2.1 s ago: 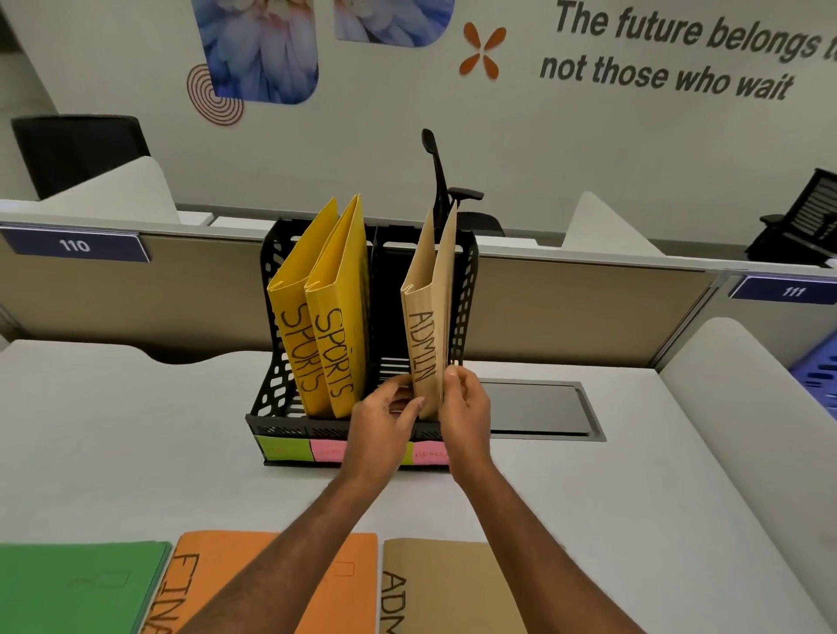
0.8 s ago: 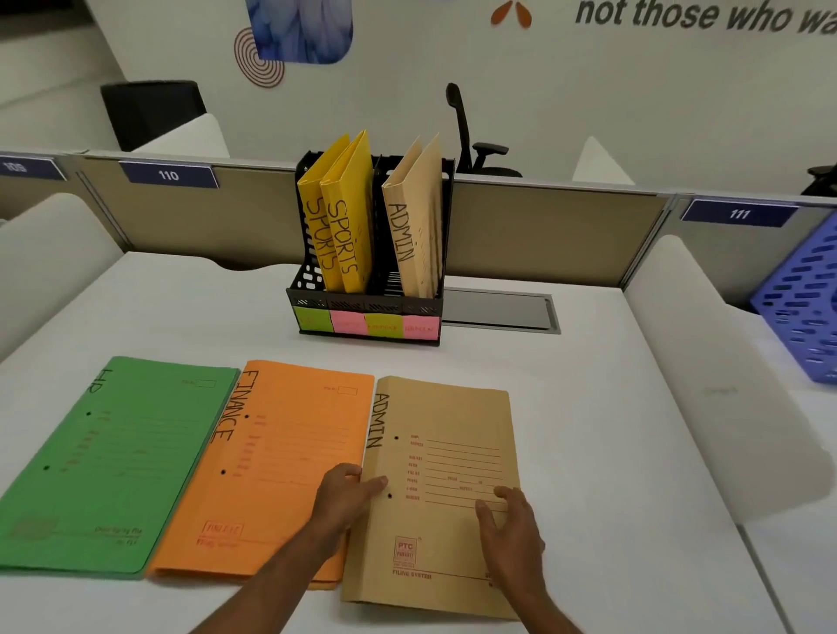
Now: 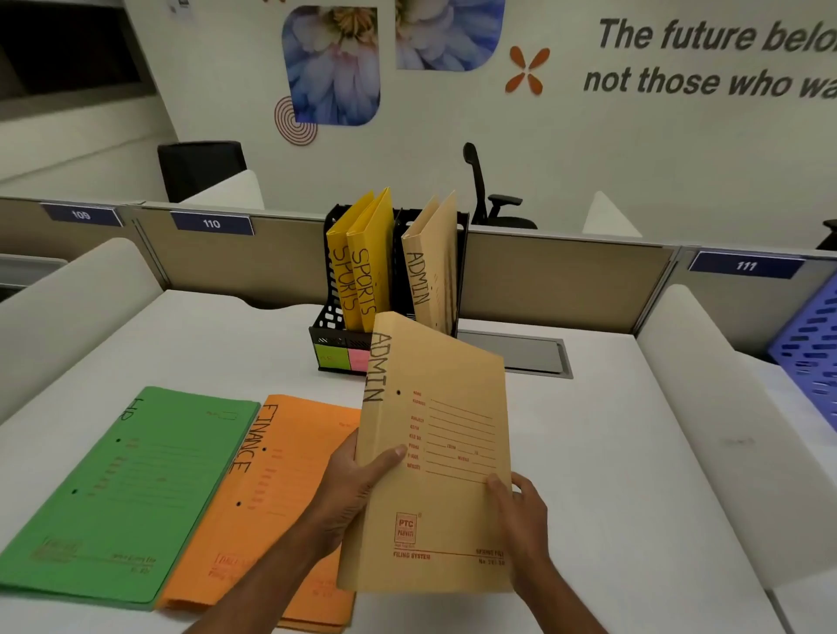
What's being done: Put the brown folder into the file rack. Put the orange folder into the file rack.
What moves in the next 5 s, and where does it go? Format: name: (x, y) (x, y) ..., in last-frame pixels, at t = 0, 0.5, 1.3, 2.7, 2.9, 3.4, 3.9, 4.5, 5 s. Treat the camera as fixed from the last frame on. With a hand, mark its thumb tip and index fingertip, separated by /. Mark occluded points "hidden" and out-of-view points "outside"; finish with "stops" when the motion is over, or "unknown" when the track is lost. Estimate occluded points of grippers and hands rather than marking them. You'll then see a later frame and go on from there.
brown ADMIN folder: (432, 457) (414, 335) (402, 231) (448, 231) (450, 238) (441, 264) (441, 271) stops
left hand: (405, 451)/(397, 432) (388, 351)/(379, 329) (415, 277)/(401, 246) (441, 299)/(438, 301) (439, 307)/(437, 312) (435, 313)/(435, 315) (417, 333)/(417, 320) (344, 452)/(328, 414) (250, 488)/(229, 466)
right hand: (494, 477)/(500, 473) (471, 391)/(487, 387) (431, 287)/(428, 294) (455, 268)/(442, 278) (457, 274)/(442, 282) (452, 291)/(443, 293) (433, 329)/(439, 315) (382, 453)/(401, 426) (335, 526)/(361, 493)

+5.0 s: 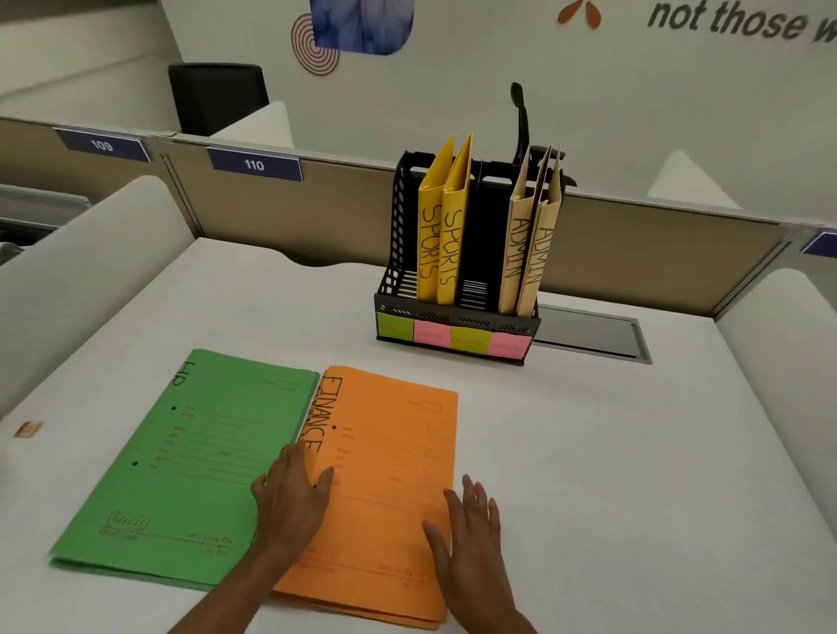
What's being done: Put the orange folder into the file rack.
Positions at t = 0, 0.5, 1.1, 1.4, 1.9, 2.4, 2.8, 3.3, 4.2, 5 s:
orange FINANCE folder: (371, 490) (365, 490) (378, 495) (380, 501) (354, 458) (380, 322) (426, 217) (460, 163) (485, 173) (472, 218)
left hand: (328, 472)/(302, 446) (328, 468)/(308, 446) (324, 464)/(300, 441) (316, 479)/(291, 456) (323, 457)/(303, 424) (369, 353)/(355, 326) (426, 266)/(414, 239) (466, 239)/(455, 207) (472, 258)/(482, 240) (453, 290)/(456, 280)
right hand: (430, 521)/(447, 483) (415, 536)/(437, 503) (432, 525)/(447, 498) (441, 505)/(456, 488) (427, 465)/(439, 457) (426, 407)/(436, 402) (444, 313)/(446, 312) (473, 244)/(465, 245) (491, 232)/(471, 241) (476, 281)/(474, 276)

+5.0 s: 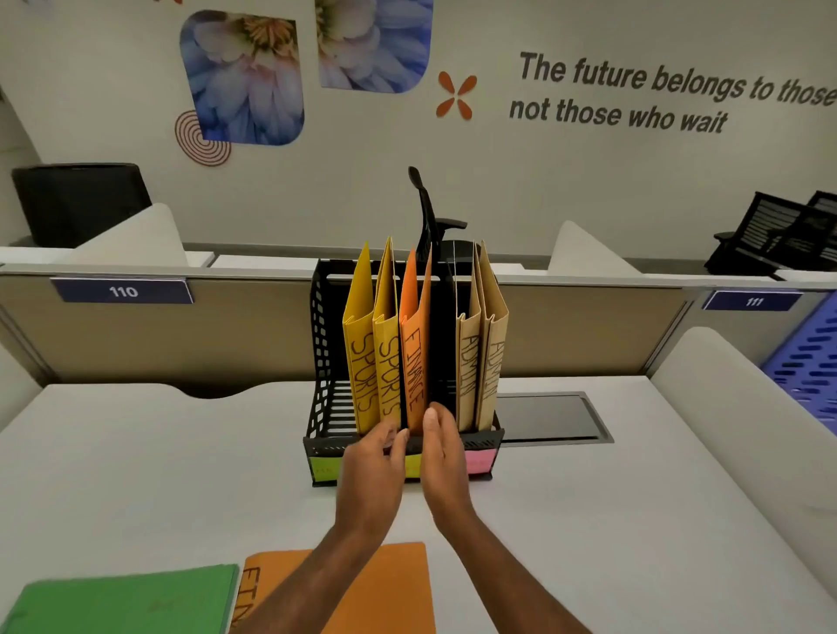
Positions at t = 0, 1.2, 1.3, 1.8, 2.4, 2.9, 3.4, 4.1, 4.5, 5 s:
orange FINANCE folder: (353, 591) outside outside outside outside (361, 543) (366, 588) (393, 439) (391, 321) (392, 278)
left hand: (405, 432)/(406, 415) outside outside outside outside/(263, 631) (323, 550)/(295, 514) (345, 589)/(329, 556) (382, 437)/(371, 424) (402, 356)/(367, 334) (418, 397)/(402, 370)
right hand: (430, 414)/(424, 401) outside outside outside outside/(462, 621) (444, 619)/(466, 590) outside (444, 521)/(451, 512) (425, 412)/(422, 412) (431, 352)/(424, 351)

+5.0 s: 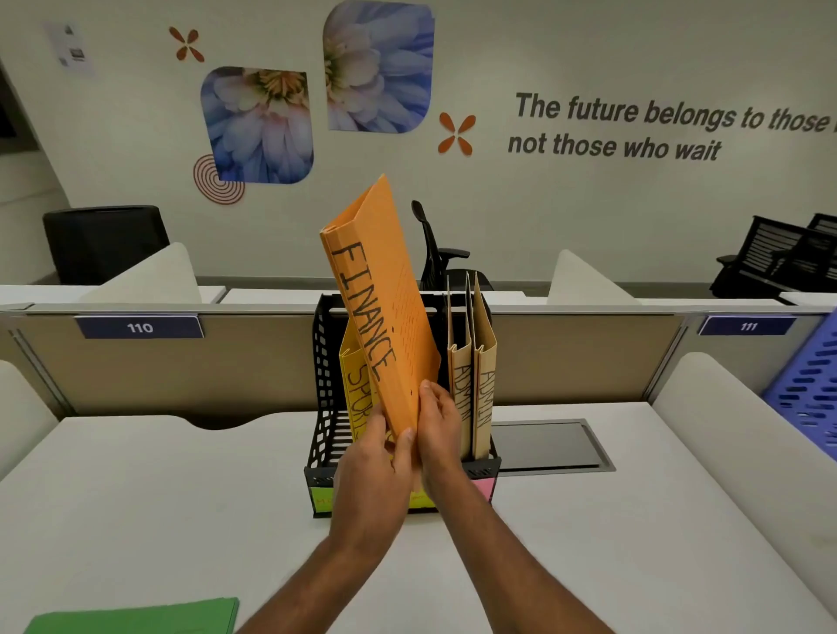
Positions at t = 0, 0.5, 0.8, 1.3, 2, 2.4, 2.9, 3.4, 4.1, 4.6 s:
orange FINANCE folder: (411, 389) (411, 389) (402, 359) (401, 361) (403, 364) (402, 359) (399, 361) (398, 364) (399, 389) (399, 389)
orange FINANCE folder: (385, 314) (403, 320) (426, 326) (431, 324) (440, 312) (431, 322) (432, 323) (419, 354) (418, 363) (425, 369)
left hand: (410, 426)/(395, 400) (421, 421)/(426, 408) (424, 417)/(428, 398) (436, 429)/(433, 404) (440, 431)/(438, 426) (438, 423)/(435, 409) (422, 398)/(421, 379) (414, 416)/(418, 403) (384, 464)/(380, 434) (380, 455)/(376, 413)
right hand: (425, 382)/(418, 381) (434, 374)/(416, 383) (443, 377)/(423, 375) (421, 356)/(432, 341) (420, 354)/(444, 333) (416, 366)/(439, 345) (412, 372)/(429, 358) (417, 401)/(431, 394) (424, 403)/(438, 374) (402, 339)/(414, 320)

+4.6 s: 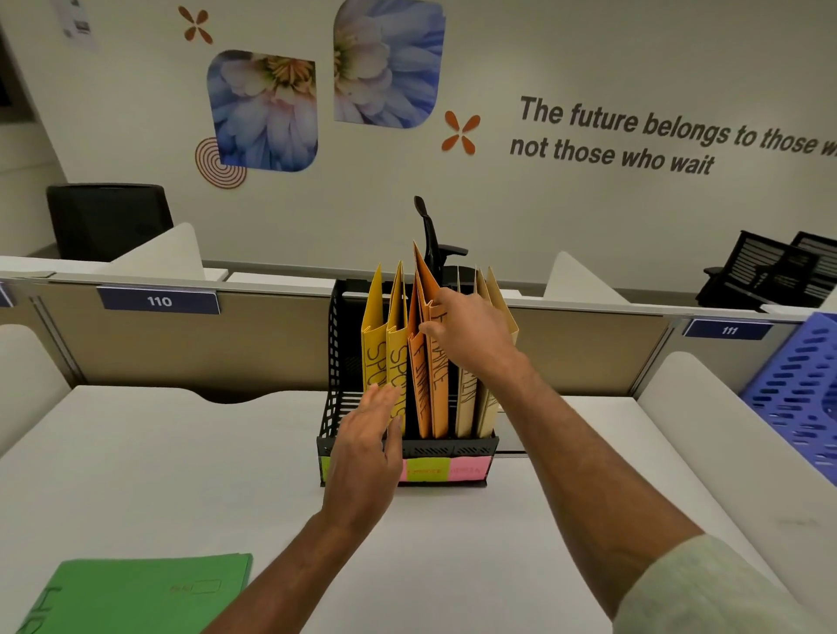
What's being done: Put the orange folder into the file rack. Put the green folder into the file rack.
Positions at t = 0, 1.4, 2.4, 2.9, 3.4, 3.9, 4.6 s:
orange FINANCE folder: (418, 366) (413, 313) (420, 350) stops
light green HR folder: (137, 596) (137, 596) (137, 596) (137, 596) (137, 596) (137, 596) outside
left hand: (397, 421)/(394, 384) (420, 380)/(404, 329) (407, 395)/(398, 350) (340, 473)/(330, 421) (171, 630)/(146, 576) outside outside
right hand: (420, 319)/(431, 303) (413, 300)/(413, 286) (419, 369)/(431, 334) (367, 464)/(380, 420) (245, 633)/(265, 578) outside outside

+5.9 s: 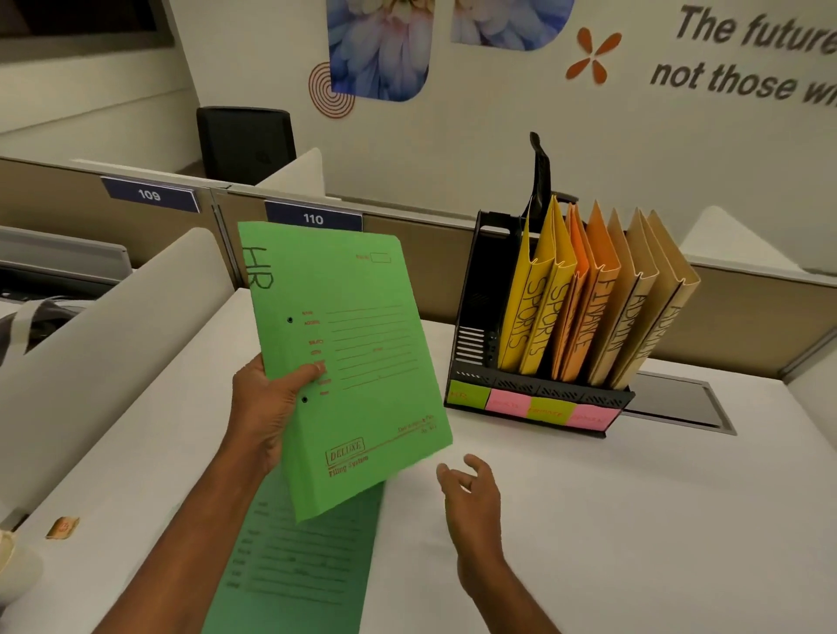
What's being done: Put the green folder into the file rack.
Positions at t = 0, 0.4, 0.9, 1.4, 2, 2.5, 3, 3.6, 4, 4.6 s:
light green HR folder: (343, 359) (391, 245) (450, 222) (466, 243) (465, 243) (466, 272) (473, 280) stops
dark green HR folder: (298, 556) (298, 556) (298, 556) (298, 556) (298, 556) (298, 556) (298, 556) (298, 556) (298, 556) (284, 587)
left hand: (327, 368)/(311, 348) (395, 279)/(389, 265) (454, 261)/(454, 254) (471, 281)/(470, 279) (469, 293)/(473, 278) (458, 316)/(462, 298) (439, 347)/(423, 319) (335, 486)/(318, 445) (238, 547)/(210, 525) (221, 510)/(202, 524)
right hand: (441, 463)/(460, 450) (403, 387)/(441, 351) (447, 350)/(470, 320) (468, 348)/(478, 322) (474, 355)/(490, 322) (456, 354)/(472, 326) (439, 376)/(458, 343) (385, 495)/(402, 451) (345, 597)/(359, 536) (346, 633)/(359, 568)

